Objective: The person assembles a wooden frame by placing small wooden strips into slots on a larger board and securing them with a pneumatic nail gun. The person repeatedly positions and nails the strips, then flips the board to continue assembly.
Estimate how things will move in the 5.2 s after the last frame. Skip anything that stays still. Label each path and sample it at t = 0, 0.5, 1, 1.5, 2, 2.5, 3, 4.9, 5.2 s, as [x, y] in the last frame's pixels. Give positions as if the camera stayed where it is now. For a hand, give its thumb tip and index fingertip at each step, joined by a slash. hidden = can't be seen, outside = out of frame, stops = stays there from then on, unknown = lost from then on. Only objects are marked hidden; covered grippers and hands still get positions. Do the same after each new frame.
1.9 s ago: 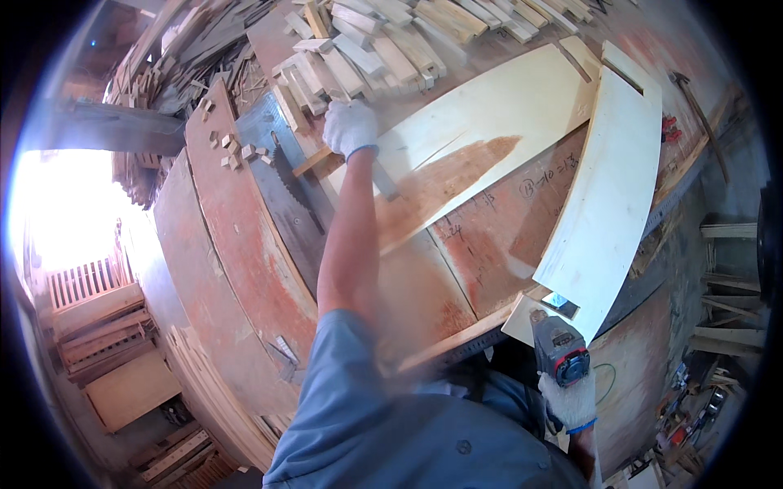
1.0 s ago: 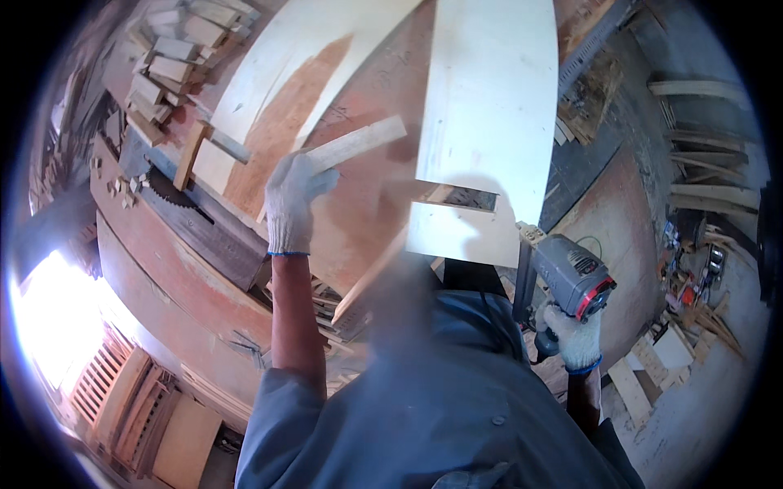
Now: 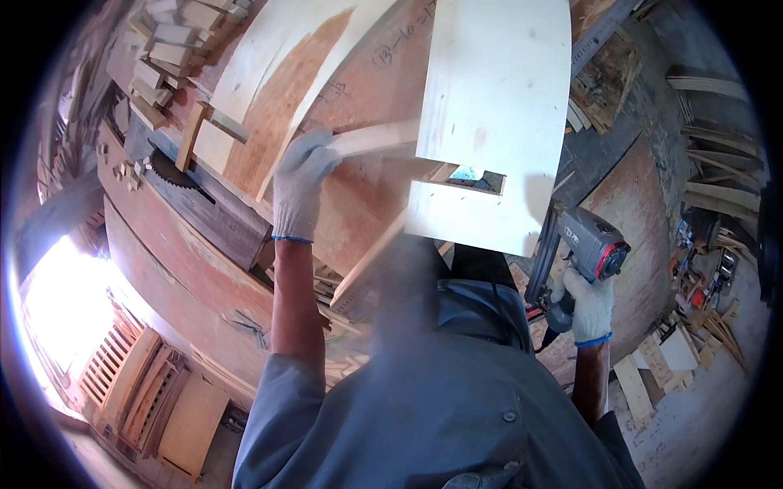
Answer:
grey and red pneumatic nail gun: [585, 248] [581, 250] [583, 248] [579, 242] [576, 242] [575, 242] [576, 238] stops
pale slotted plywood board: [493, 108] [493, 108] [493, 108] [493, 108] [493, 108] [487, 137] [478, 139] [484, 144] [484, 143]
pale wooden strip: [369, 139] [374, 134] [376, 148] [395, 139] [437, 164] [403, 141] hidden hidden hidden
left hand: [325, 150]/[325, 134] [332, 139]/[336, 124] [331, 135]/[337, 121] [387, 140]/[384, 122] [407, 136]/[409, 125] [411, 150]/[409, 123] [414, 146]/[417, 136] [412, 138]/[424, 136] [414, 136]/[425, 135]
right hand: [567, 271]/[568, 260] [565, 276]/[564, 258] [566, 277]/[565, 265] [564, 269]/[562, 253] [559, 268]/[557, 253] [556, 266]/[554, 248] [555, 263]/[554, 246] [556, 264]/[553, 247] [553, 263]/[550, 256]

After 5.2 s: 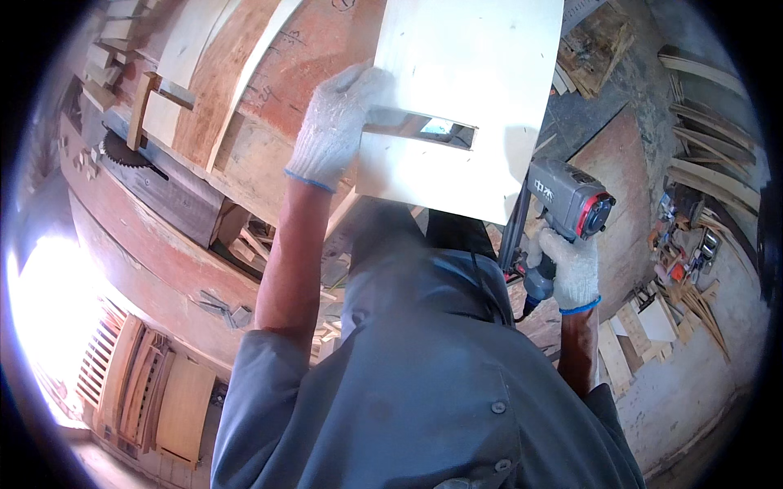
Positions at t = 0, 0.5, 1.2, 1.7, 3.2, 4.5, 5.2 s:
grey and red pneumatic nail gun: [564, 203] [564, 204] [569, 202] [568, 204] [561, 151] [546, 146] [509, 128]
pale slotted plywood board: [465, 83] [466, 83] [465, 72] [466, 74] [444, 36] [452, 10] outside
left hand: [378, 85]/[392, 84] [377, 81]/[394, 85] [385, 101]/[388, 86] [389, 107]/[391, 79] [403, 80]/[402, 73] [434, 85]/[427, 100] [377, 130]/[384, 122]
right hand: [540, 232]/[537, 224] [542, 232]/[538, 223] [550, 229]/[544, 218] [550, 229]/[544, 218] [543, 202]/[542, 181] [540, 202]/[535, 175] [505, 181]/[507, 170]

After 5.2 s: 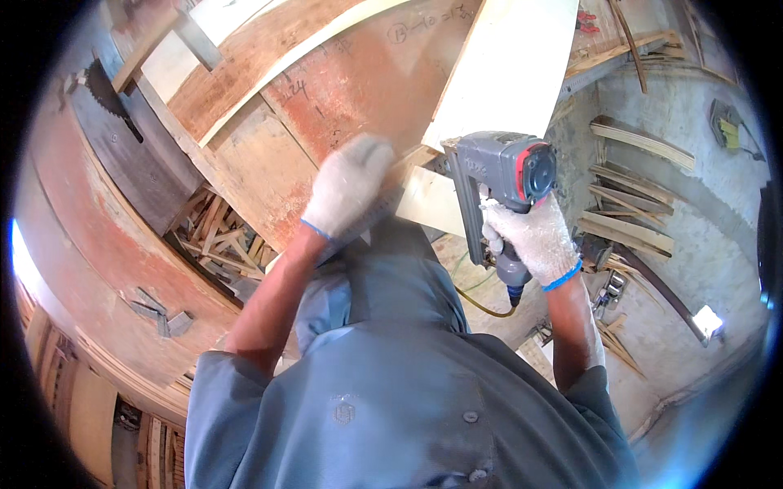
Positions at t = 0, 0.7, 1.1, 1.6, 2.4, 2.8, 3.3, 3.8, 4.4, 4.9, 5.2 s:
grey and red pneumatic nail gun: [499, 176] [540, 225] [531, 201] [530, 199] [531, 203] [520, 210] [535, 243] [536, 237] [540, 224] stops
pale slotted plywood board: [502, 86] [502, 86] [502, 86] [502, 86] [502, 86] [502, 86] [502, 86] [502, 86] [485, 132] stops
tan wooden strip: [146, 49] [146, 49] [146, 49] [166, 29] [284, 92] [305, 95] [365, 121] [398, 118] [430, 145] [455, 168] [453, 169]
left hand: [386, 154]/[385, 148] [426, 195]/[414, 200] [279, 52]/[273, 47] [161, 10]/[160, 5] [232, 109]/[238, 82] [248, 100]/[249, 81] [336, 116]/[333, 95] [394, 145]/[396, 124] [394, 140]/[401, 110] [414, 144]/[419, 109] [415, 142]/[422, 108]
right hand: [491, 213]/[489, 206] [524, 253]/[522, 255] [518, 224]/[516, 228] [517, 222]/[516, 229] [515, 228]/[511, 232] [500, 237]/[496, 221] [514, 264]/[512, 251] [517, 251]/[515, 242] [525, 241]/[518, 220] stops

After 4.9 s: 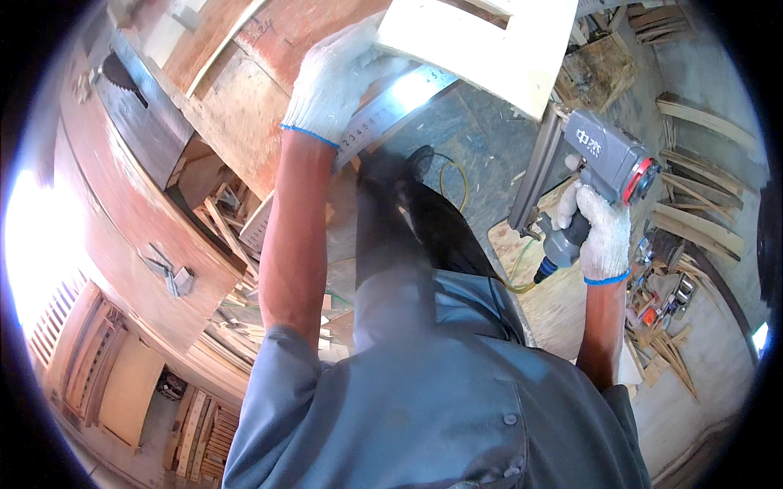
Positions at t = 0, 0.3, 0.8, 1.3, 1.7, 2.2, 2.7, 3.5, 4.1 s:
grey and red pneumatic nail gun: [599, 164] [602, 161] [607, 164] [606, 143] [598, 128] [599, 133] [603, 135] [606, 131] [605, 123]
pale slotted plywood board: [493, 44] [491, 45] [486, 46] [491, 39] [498, 21] outside outside outside outside
tan wooden strip: [455, 76] [453, 78] [447, 75] [445, 73] [442, 72] [440, 72] [437, 71] [440, 70] [432, 73]
left hand: [405, 61]/[405, 23] [408, 60]/[410, 22] [401, 58]/[402, 23] [405, 57]/[406, 23] [408, 56]/[410, 24] [406, 61]/[406, 23] [401, 58]/[414, 26] [397, 44]/[409, 29] [402, 53]/[413, 42]
right hand: [579, 186]/[570, 159] [581, 185]/[571, 159] [582, 192]/[577, 165] [585, 192]/[572, 153] [576, 174]/[566, 141] [575, 171]/[568, 143] [584, 175]/[573, 146] [584, 175]/[576, 146] [590, 169]/[577, 141]

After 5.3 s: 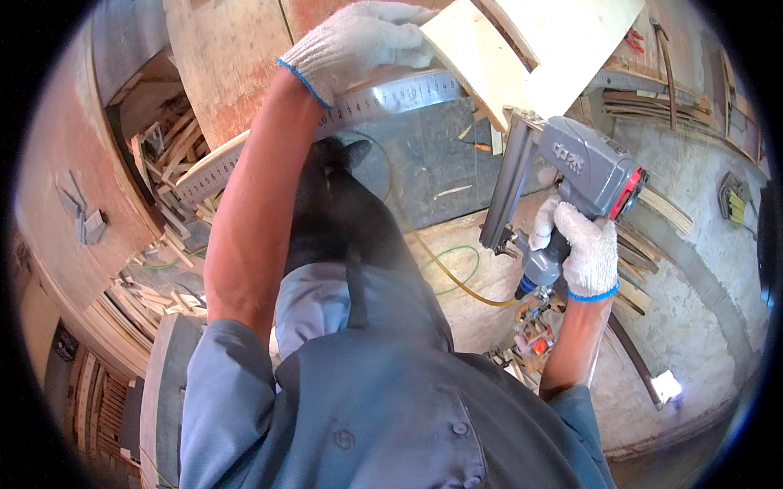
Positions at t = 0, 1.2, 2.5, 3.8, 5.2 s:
left hand: [430, 50]/[449, 37] [426, 39]/[445, 29] [419, 31]/[439, 25] [439, 36]/[458, 30] [435, 32]/[452, 25]

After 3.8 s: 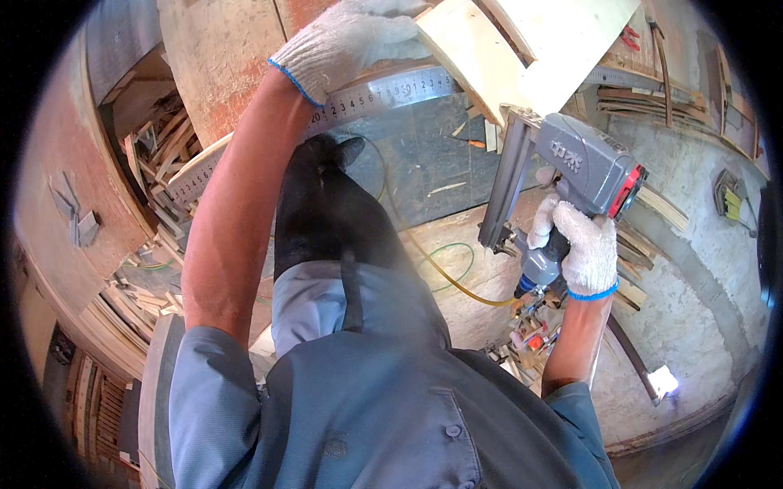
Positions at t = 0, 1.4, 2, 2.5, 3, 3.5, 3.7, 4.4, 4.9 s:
grey and red pneumatic nail gun: [580, 170] [580, 168] [573, 174] [571, 177] [568, 176] [591, 87] [549, 15] outside outside
pale slotted plywood board: [542, 44] [539, 43] [543, 30] [541, 30] [549, 30] [546, 1] outside outside outside
tan wooden strip: [456, 71] [454, 72] [458, 75] [458, 74] [469, 91] [478, 98] [474, 94] [475, 101] [478, 103]
left hand: [436, 31]/[455, 26] [432, 27]/[449, 21] [418, 46]/[428, 31] [419, 44]/[428, 22] [447, 36]/[412, 57] [441, 38]/[421, 62] [443, 42]/[424, 63] [446, 45]/[427, 65] [456, 56]/[427, 68]
right hand: [555, 202]/[543, 178] [556, 202]/[547, 175] [545, 208]/[540, 181] [542, 210]/[539, 184] [544, 208]/[539, 184] [581, 140]/[565, 123] [559, 71]/[540, 60] [509, 20]/[517, 28] [513, 22]/[533, 35]

